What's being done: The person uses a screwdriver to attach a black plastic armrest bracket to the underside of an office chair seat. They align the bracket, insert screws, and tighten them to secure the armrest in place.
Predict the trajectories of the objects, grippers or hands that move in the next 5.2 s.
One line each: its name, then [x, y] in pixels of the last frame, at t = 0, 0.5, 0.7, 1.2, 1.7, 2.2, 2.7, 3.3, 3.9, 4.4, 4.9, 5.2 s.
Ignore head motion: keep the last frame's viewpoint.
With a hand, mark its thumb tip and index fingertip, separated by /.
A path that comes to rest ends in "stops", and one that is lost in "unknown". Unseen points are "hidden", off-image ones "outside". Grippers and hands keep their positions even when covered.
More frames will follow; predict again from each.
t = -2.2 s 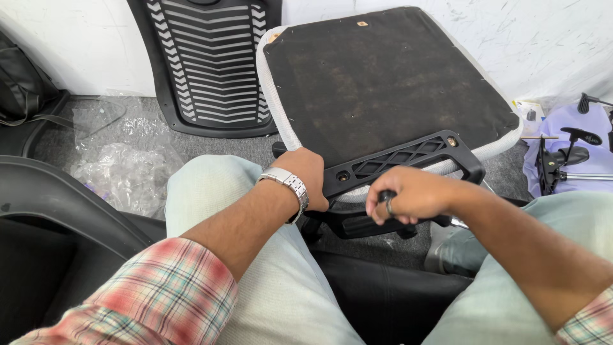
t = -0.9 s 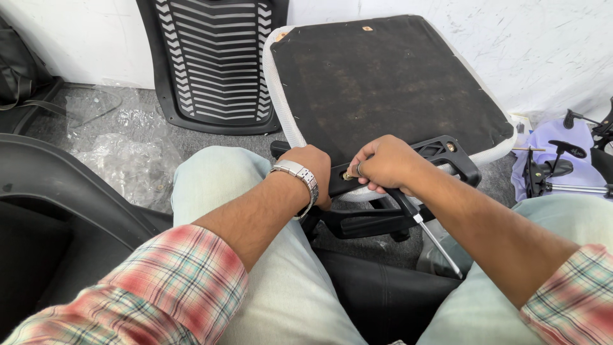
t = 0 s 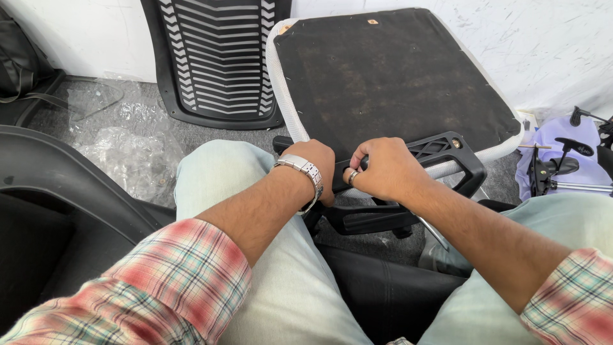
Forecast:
black-handled screwdriver: [423, 222] [430, 228] [417, 218] [413, 213] [415, 175] [400, 123] [385, 115] [375, 111] stops
black plastic armrest: [421, 149] [420, 151] [422, 151] [422, 151] [387, 165] [399, 159] [393, 159] stops
left hand: [325, 204]/[312, 182] [326, 207]/[312, 180] [325, 207]/[312, 180] [325, 206]/[312, 181] [341, 213]/[308, 175] [356, 161]/[357, 146] [366, 149]/[360, 143] [359, 150]/[356, 144] [360, 150]/[356, 146] [361, 151]/[355, 148] [361, 151]/[357, 149] [352, 163]/[351, 159]
right hand: [349, 177]/[359, 172] [348, 177]/[356, 173] [347, 173]/[353, 170] [350, 175]/[353, 173] [400, 86]/[401, 114] [415, 35]/[426, 40] [397, 69]/[408, 40] [400, 97]/[382, 64] [403, 96]/[383, 65] [406, 94]/[388, 61] [403, 91]/[388, 57] [395, 94]/[390, 52]

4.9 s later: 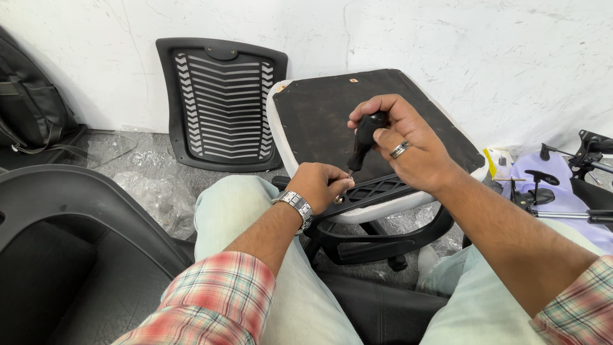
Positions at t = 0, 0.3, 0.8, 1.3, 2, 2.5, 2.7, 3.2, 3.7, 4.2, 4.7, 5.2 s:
left hand: [352, 184]/[348, 182] [344, 195]/[344, 191] [340, 202]/[339, 197] [339, 203]/[338, 198] [340, 204]/[339, 199] [330, 199]/[334, 196] [330, 197]/[335, 193] [350, 195]/[347, 193] [355, 189]/[348, 186] stops
right hand: [380, 136]/[366, 111] [374, 138]/[367, 107] [373, 138]/[368, 107] [375, 137]/[369, 106] [357, 144]/[352, 114] [365, 135]/[352, 106] [357, 137]/[355, 107] [360, 153]/[352, 116] [351, 147]/[356, 117] [356, 139]/[369, 119] [359, 146]/[359, 124] [364, 143]/[356, 118]

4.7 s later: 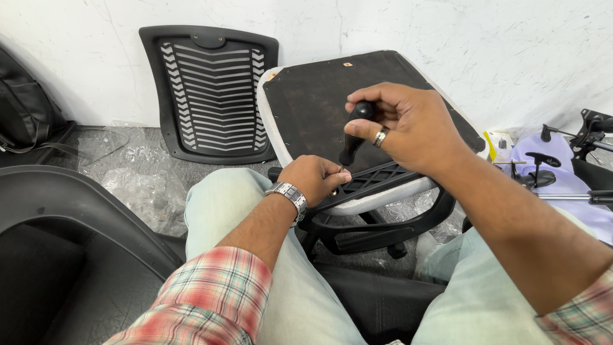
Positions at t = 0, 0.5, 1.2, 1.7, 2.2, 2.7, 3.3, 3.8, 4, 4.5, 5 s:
left hand: [350, 178]/[346, 176] [350, 178]/[344, 177] [348, 181]/[346, 179] [348, 181]/[346, 180] [349, 184]/[347, 183] [349, 184]/[347, 182] [350, 184]/[349, 181] [350, 184]/[350, 181] [348, 184]/[348, 183] [349, 186]/[348, 185] [352, 181]/[340, 192]
right hand: [352, 130]/[352, 106] [357, 126]/[349, 100] [352, 131]/[347, 105] [361, 133]/[352, 102] [365, 139]/[350, 104] [365, 137]/[350, 113] [370, 137]/[354, 110] [349, 132]/[355, 109] [366, 137]/[355, 108] [361, 140]/[341, 111] [352, 141]/[341, 116]

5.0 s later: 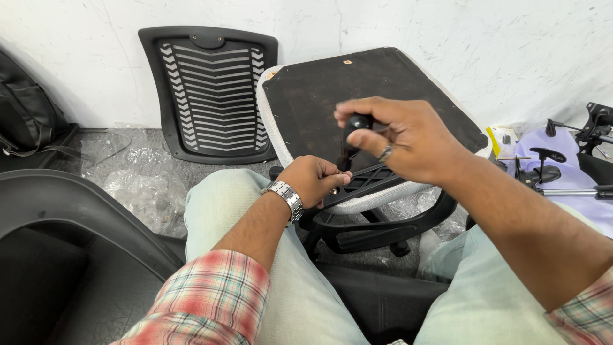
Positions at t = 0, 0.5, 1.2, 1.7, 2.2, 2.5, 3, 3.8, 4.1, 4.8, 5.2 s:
left hand: [352, 179]/[340, 191] [351, 178]/[340, 190] [351, 176]/[342, 188] [350, 178]/[349, 180] [349, 179]/[346, 185] [348, 180]/[347, 181] [348, 180]/[346, 183] [347, 180]/[347, 178] [346, 180]/[347, 179] [345, 182]/[344, 185] [346, 181]/[343, 186]
right hand: [352, 139]/[341, 113] [346, 135]/[352, 114] [357, 136]/[344, 112] [358, 136]/[355, 109] [358, 137]/[361, 111] [360, 138]/[348, 108] [360, 137]/[340, 107] [353, 134]/[364, 105] [361, 134]/[347, 102] [357, 139]/[344, 102] [352, 140]/[341, 103]

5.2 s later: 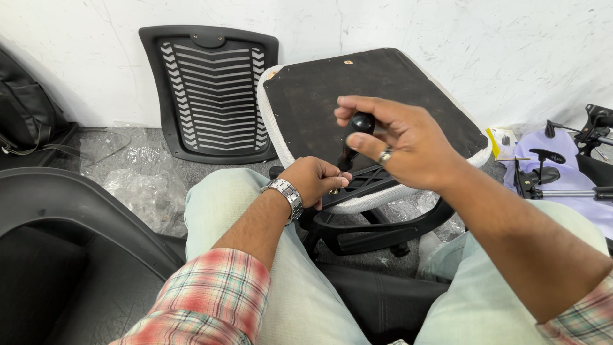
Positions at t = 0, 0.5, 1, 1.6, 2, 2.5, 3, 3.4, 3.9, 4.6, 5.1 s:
left hand: [346, 181]/[343, 186] [348, 180]/[346, 182] [351, 179]/[345, 186] [351, 179]/[347, 184] [350, 179]/[348, 182] [350, 179]/[343, 188] [329, 221]/[294, 180] [323, 220]/[305, 202] [324, 220]/[304, 200] stops
right hand: [352, 141]/[341, 103] [347, 139]/[351, 111] [351, 137]/[355, 111] [352, 139]/[351, 113] [359, 140]/[345, 105] [347, 136]/[360, 113] [358, 133]/[344, 101] [348, 141]/[340, 114] [346, 137]/[347, 110] [349, 128]/[359, 107] [357, 144]/[337, 106]

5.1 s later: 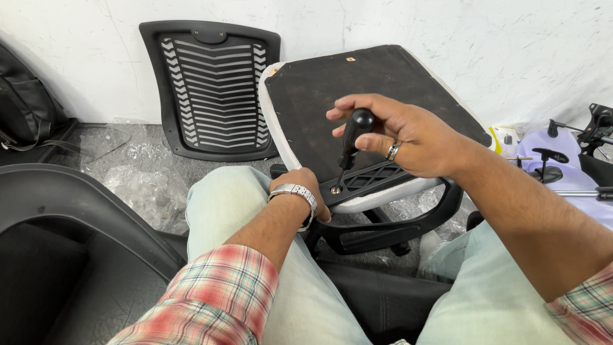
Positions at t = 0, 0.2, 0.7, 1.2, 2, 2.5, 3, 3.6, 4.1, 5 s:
black-handled screwdriver: [349, 152] [349, 153] [339, 162] [341, 151] [375, 137] [458, 123] [437, 120] [433, 121] [422, 123] [425, 108]
black plastic armrest: [374, 176] [373, 177] [369, 180] [366, 180] [372, 174] [356, 160] [341, 151] [331, 146] stops
office chair seat: [350, 90] [350, 90] [350, 90] [350, 90] [359, 114] [381, 112] [389, 111] [383, 103] stops
brass screw: [335, 190] [335, 190] [333, 191] [331, 190] [312, 136] stops
left hand: [328, 222]/[305, 195] [328, 222]/[305, 193] [330, 225]/[303, 200] [330, 224]/[303, 200] [323, 218]/[299, 183] [301, 160]/[271, 144] [298, 150]/[282, 133] [377, 157]/[380, 147] [398, 155]/[400, 145] [435, 123]/[420, 120]
right hand: [359, 143]/[338, 105] [357, 142]/[346, 114] [339, 153]/[331, 125] [337, 129]/[345, 104] [387, 113]/[394, 89] [487, 94]/[498, 66] [460, 101]/[469, 67] [454, 103]/[458, 70] [431, 107]/[444, 74] [445, 88]/[439, 64]

